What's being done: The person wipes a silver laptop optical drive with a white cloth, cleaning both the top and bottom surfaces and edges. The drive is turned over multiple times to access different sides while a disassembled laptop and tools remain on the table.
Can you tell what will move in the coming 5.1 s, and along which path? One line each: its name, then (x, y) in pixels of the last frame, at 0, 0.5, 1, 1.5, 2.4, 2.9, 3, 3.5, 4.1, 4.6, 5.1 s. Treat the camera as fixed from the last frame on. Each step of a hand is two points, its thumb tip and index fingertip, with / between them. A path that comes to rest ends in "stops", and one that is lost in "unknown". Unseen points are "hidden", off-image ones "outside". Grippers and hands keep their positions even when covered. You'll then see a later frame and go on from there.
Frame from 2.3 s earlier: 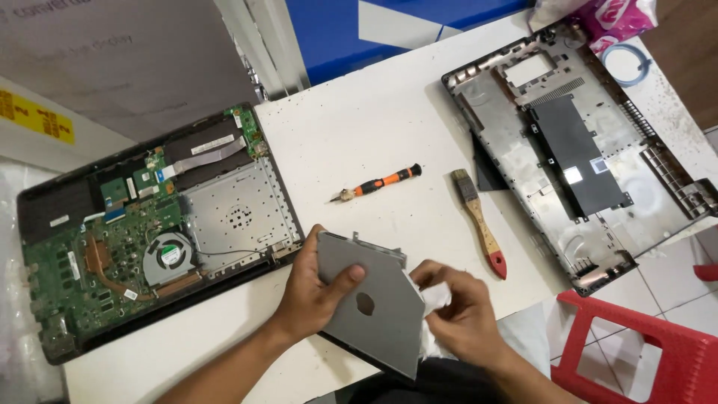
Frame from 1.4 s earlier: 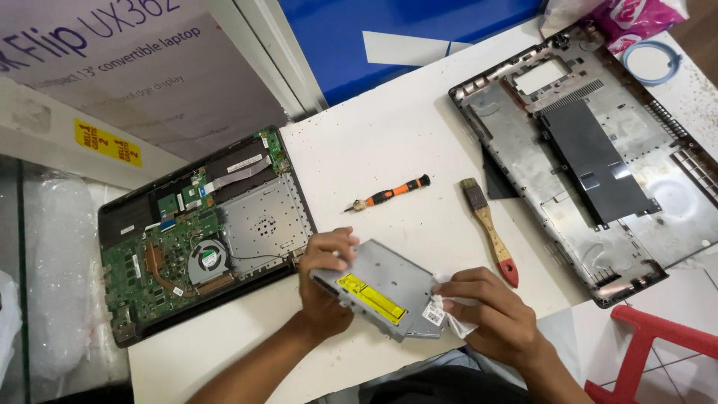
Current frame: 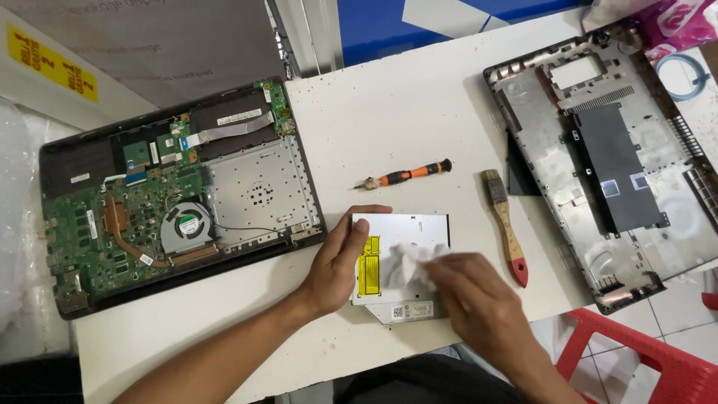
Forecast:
white wiping cloth: (413, 267) (416, 269) (423, 270) (437, 287) (444, 308) (452, 247) (469, 248) (439, 306) (430, 325) (414, 325) (364, 328)
left hand: (362, 222)/(389, 217) (359, 219)/(386, 214) (345, 217)/(391, 215) (346, 222)/(394, 219) (349, 228)/(399, 230) (345, 222)/(399, 225) (353, 224)/(397, 226) (348, 223)/(396, 224) (348, 226)/(397, 227) (347, 228)/(394, 229) (341, 233)/(393, 230)
right hand: (434, 284)/(425, 268) (429, 285)/(421, 276) (427, 284)/(424, 268) (436, 280)/(431, 273) (438, 310)/(440, 307) (460, 227)/(456, 232) (477, 228)/(484, 234) (439, 302)/(440, 301) (431, 322)/(437, 321) (413, 323)/(427, 325) (368, 323)/(377, 326)

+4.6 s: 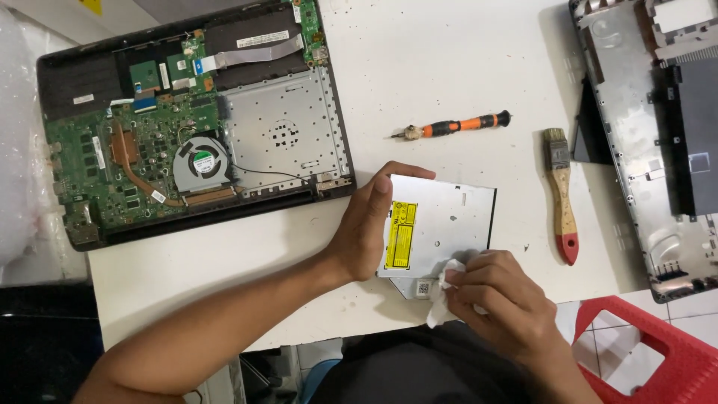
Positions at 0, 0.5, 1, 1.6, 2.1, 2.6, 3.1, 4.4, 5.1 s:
silver laptop optical drive: (438, 238) (441, 238) (439, 241) (436, 240) (437, 243) (437, 241) (438, 233) (435, 217) (442, 251)
white wiping cloth: (443, 294) (390, 292) (452, 290) (477, 238) (474, 225) (402, 214) (419, 215) (447, 201) (460, 235)
left hand: (384, 181)/(432, 187) (378, 185)/(432, 188) (379, 186)/(433, 192) (379, 183)/(430, 190) (381, 186)/(431, 192) (366, 183)/(424, 197) (364, 174)/(424, 177) (414, 195)/(420, 165) (419, 246)/(386, 200)
right hand: (442, 291)/(458, 295) (395, 287)/(404, 291) (454, 290)/(470, 295) (485, 224)/(489, 236) (483, 208)/(485, 217) (397, 188)/(400, 197) (420, 181)/(424, 188) (452, 184)/(453, 178) (474, 249)/(473, 227)

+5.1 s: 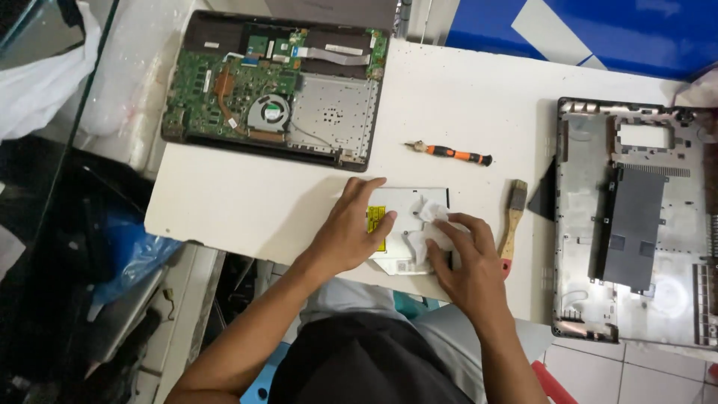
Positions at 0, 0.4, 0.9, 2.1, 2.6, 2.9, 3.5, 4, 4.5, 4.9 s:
white wiping cloth: (425, 227) (432, 228) (434, 231) (430, 239) (441, 234) (439, 213) (370, 197) (378, 210) (404, 226) (419, 242)
left hand: (392, 217)/(383, 182) (384, 274)/(380, 189) (361, 265)/(368, 190) (366, 258)/(365, 186) (367, 263)/(365, 190) (368, 263)/(366, 189) (369, 260)/(364, 183) stops
right hand: (431, 241)/(437, 224) (435, 240)/(442, 222) (443, 236)/(453, 210) (445, 240)/(426, 237) (443, 241)/(440, 222) (445, 208)/(440, 203) (376, 213)/(360, 208) (387, 217)/(376, 211) (407, 232)/(399, 225) (424, 248)/(418, 242)

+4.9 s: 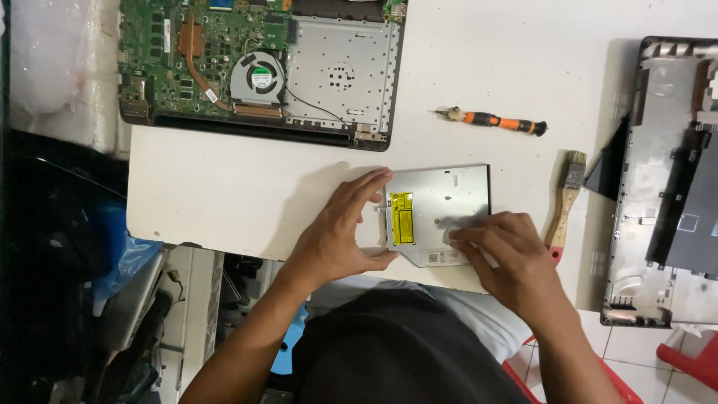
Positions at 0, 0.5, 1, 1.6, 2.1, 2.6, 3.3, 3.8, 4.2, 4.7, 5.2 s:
white wiping cloth: (454, 237) (391, 236) (395, 241) (482, 183) (479, 226) (399, 245) (394, 243) (468, 229) (467, 237) (492, 243) (493, 243)
left hand: (390, 255)/(387, 177) (396, 255)/(388, 175) (391, 256)/(384, 171) (392, 255)/(385, 177) (392, 256)/(386, 178) (392, 256)/(392, 180) (391, 257)/(393, 179) (389, 338)/(401, 266) unknown
right hand: (459, 242)/(453, 238) (394, 228)/(389, 231) (400, 238)/(393, 239) (487, 171)/(484, 172) (486, 224)/(479, 225) (404, 250)/(399, 258) (399, 245)/(394, 248) (468, 240)/(466, 241) (467, 247)/(463, 242) (481, 247)/(495, 232) (483, 248)/(497, 227)

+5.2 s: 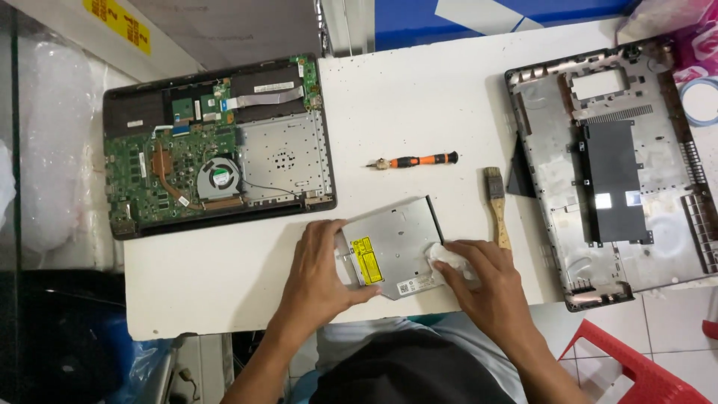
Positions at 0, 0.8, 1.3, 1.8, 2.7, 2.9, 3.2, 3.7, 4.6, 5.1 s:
silver laptop optical drive: (395, 248) (409, 253) (429, 268) (425, 277) (424, 273) (428, 274) (431, 273) (434, 272) (421, 260) (404, 249)
white wiping cloth: (447, 261) (468, 266) (524, 266) (493, 270) (454, 273) (492, 266) (456, 275) (390, 294) (466, 279) (466, 252)
left hand: (377, 290)/(346, 229) (391, 265)/(389, 251) (403, 281)/(399, 265) (390, 305)/(402, 275) (392, 288)/(396, 271) (390, 284)/(398, 270) (403, 288)/(396, 268) (402, 300)/(396, 268) (394, 275)/(389, 260) (384, 264)/(373, 256)
right hand: (440, 268)/(445, 246) (457, 268)/(465, 252) (515, 263)/(522, 248) (493, 272)/(489, 261) (455, 275)/(454, 264) (488, 262)/(487, 258) (455, 278)/(457, 271) (401, 302)/(392, 289) (465, 281)/(470, 275) (471, 230)/(467, 220)

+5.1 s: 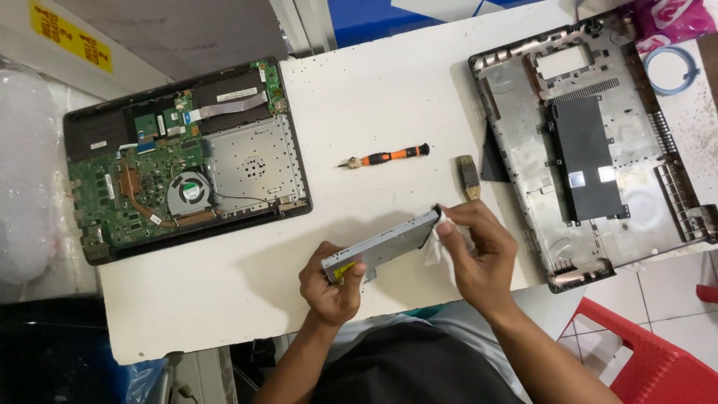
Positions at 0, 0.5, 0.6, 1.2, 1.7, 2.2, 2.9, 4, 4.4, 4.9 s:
silver laptop optical drive: (381, 246) (380, 245) (381, 252) (389, 259) (339, 221) (384, 261) (410, 274) (399, 265) (406, 269) (396, 259)
white wiping cloth: (440, 244) (436, 253) (444, 259) (459, 274) (453, 290) (470, 321) (481, 335) (474, 321) (475, 326) (469, 314)
left hand: (361, 263)/(350, 256) (356, 256)/(347, 257) (358, 259)/(349, 258) (359, 263)/(348, 249) (297, 223)/(299, 198) (349, 231)/(356, 211) (377, 240)/(381, 221) (365, 239)/(365, 232) (372, 238)/(374, 231) (366, 244)/(363, 231)
right hand: (443, 221)/(438, 212) (433, 238)/(432, 230) (442, 239)/(440, 231) (459, 254)/(459, 252) (443, 283)/(445, 268) (443, 300)/(440, 307) (450, 314)/(455, 321) (445, 298)/(454, 305) (448, 305)/(451, 311) (443, 300)/(456, 298)

